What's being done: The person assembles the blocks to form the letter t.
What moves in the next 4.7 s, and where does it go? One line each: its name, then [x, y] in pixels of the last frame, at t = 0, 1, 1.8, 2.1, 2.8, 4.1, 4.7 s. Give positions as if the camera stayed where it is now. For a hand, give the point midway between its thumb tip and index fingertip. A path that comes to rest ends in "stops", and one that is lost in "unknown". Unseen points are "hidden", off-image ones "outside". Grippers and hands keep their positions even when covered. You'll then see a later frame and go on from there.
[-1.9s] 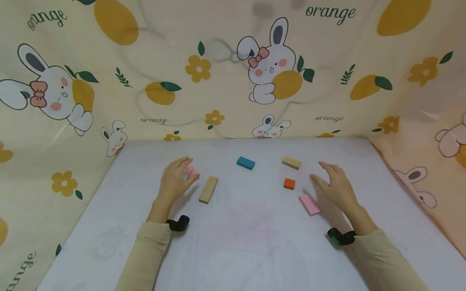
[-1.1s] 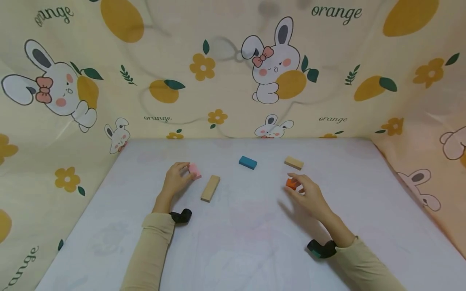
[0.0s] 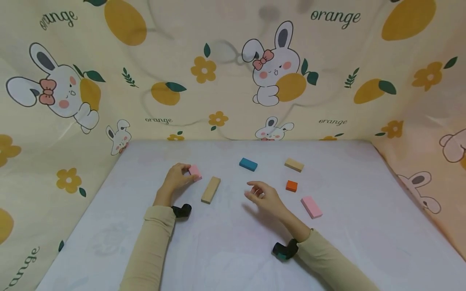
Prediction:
right hand: [253, 189] [231, 189] [223, 187] [221, 186] [219, 190] [221, 191] [223, 192]

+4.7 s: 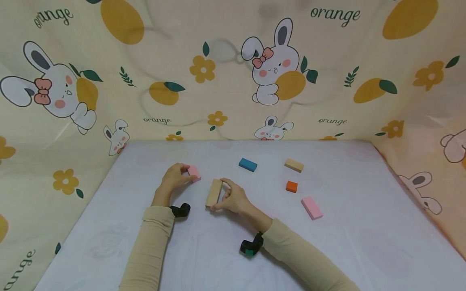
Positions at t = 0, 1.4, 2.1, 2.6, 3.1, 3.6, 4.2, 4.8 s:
long natural wooden block: [214, 193] [226, 203] [235, 206] [240, 208] [245, 209] [250, 208] stops
right hand: [223, 193] [236, 202] [244, 205] [250, 206] [254, 207] [259, 207] stops

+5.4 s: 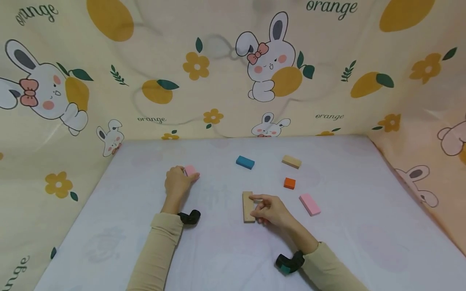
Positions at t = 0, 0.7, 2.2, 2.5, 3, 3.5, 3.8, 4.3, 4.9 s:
pink rectangular block: [191, 171] [193, 171] [199, 172] [201, 173] [206, 173] [213, 175] [217, 176] [223, 177] [228, 179]
left hand: [198, 172] [198, 171] [202, 173] [205, 174] [209, 175] [216, 177] [221, 178] [227, 178] [233, 180]

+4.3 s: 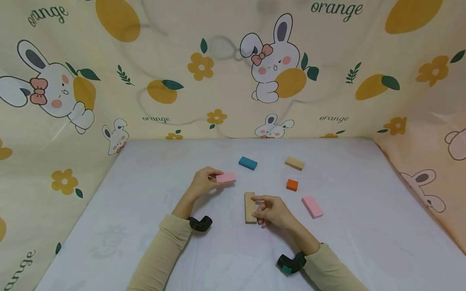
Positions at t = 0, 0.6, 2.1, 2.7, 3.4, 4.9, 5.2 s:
pink rectangular block: [226, 178] [230, 180] [239, 186] stops
left hand: [230, 179] [235, 180] [245, 186] [245, 188] [244, 186] [254, 201] [257, 205]
right hand: [258, 206] [258, 206] [258, 205] [258, 206] [258, 206] [269, 198] [274, 196]

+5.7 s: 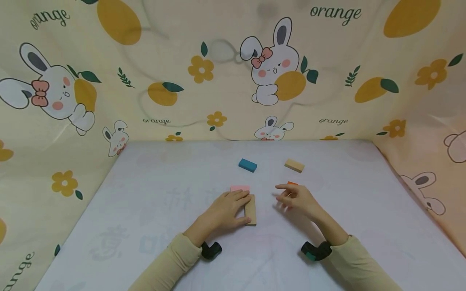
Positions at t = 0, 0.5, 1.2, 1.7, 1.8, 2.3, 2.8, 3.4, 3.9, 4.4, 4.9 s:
right hand: [282, 193] [290, 185] [300, 173] [302, 167] [303, 166] [305, 162] [306, 163] [306, 165] stops

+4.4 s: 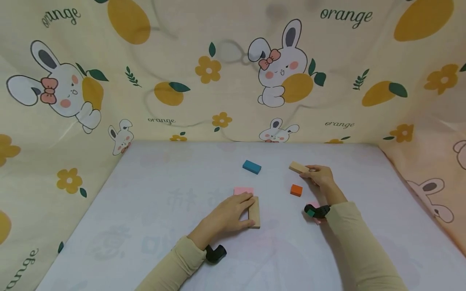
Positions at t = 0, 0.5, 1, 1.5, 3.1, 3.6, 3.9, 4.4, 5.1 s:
short natural wooden block: [299, 168] [299, 167] [299, 168] [297, 168] [286, 175] [282, 178] [281, 178] [277, 180] [272, 184]
right hand: [310, 170] [310, 169] [310, 170] [308, 170] [295, 176] [292, 179] [291, 180] [288, 182] [283, 185]

